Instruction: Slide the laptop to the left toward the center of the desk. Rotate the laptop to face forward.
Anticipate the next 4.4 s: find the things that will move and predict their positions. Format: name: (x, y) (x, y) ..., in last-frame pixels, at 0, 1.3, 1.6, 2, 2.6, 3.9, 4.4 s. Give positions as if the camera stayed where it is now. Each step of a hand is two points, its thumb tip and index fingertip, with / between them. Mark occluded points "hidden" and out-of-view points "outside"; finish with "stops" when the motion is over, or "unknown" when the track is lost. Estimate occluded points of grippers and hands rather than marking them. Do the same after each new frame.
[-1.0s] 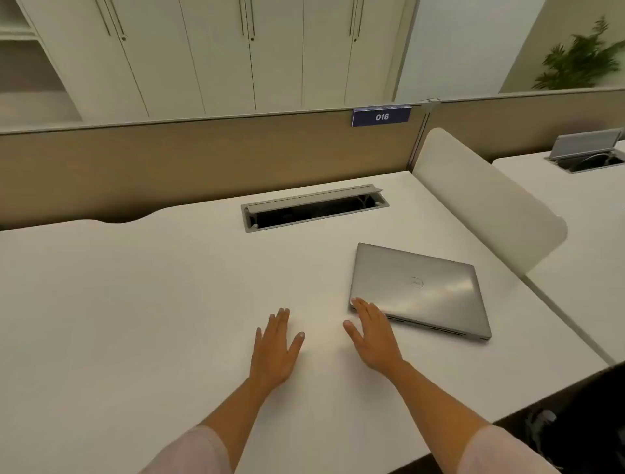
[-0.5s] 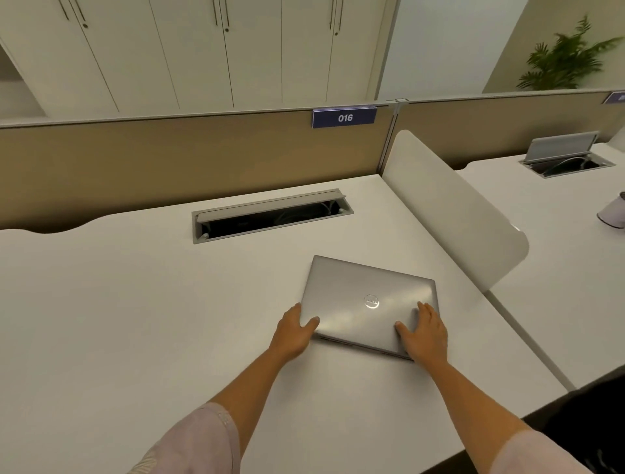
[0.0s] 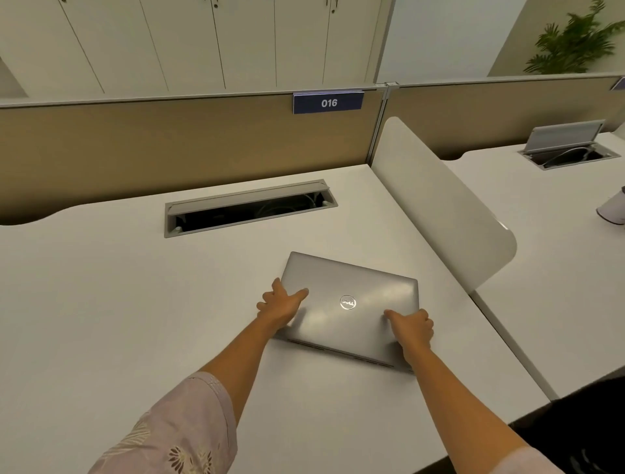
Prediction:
silver Dell laptop: (348, 305) (173, 354) (169, 355) (168, 355) (167, 355) (158, 357) (163, 360)
left hand: (307, 288)/(275, 280) (113, 355)/(73, 393) (121, 360)/(73, 387) (120, 343)/(73, 338) (153, 335)/(131, 319) (149, 376)/(106, 398) (139, 330)/(112, 349)
right hand: (386, 312)/(419, 313) (228, 311)/(255, 300) (228, 318)/(248, 307) (224, 334)/(254, 294) (217, 395)/(219, 355) (255, 319)/(209, 319) (226, 339)/(211, 327)

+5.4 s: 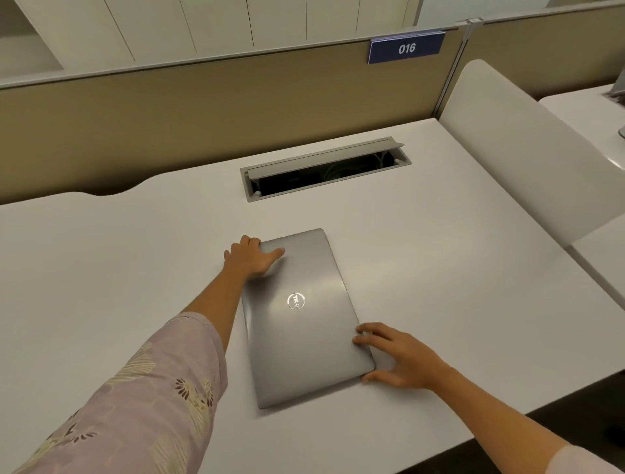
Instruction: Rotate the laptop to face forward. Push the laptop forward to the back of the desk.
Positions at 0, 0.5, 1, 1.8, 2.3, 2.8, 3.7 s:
silver Dell laptop: (297, 305) (301, 292) (300, 301) (288, 294) stops
left hand: (283, 248)/(258, 243) (262, 261)/(240, 253) (256, 270)/(236, 263) (237, 316)/(204, 323) (238, 316)/(211, 330) (286, 347)/(265, 301) (287, 347)/(264, 303)
right hand: (362, 376)/(354, 336) (384, 327)/(392, 315) (362, 335)/(365, 334) (355, 280)/(344, 266) (351, 273)/(350, 270) (317, 341)/(308, 300) (316, 335)/(308, 299)

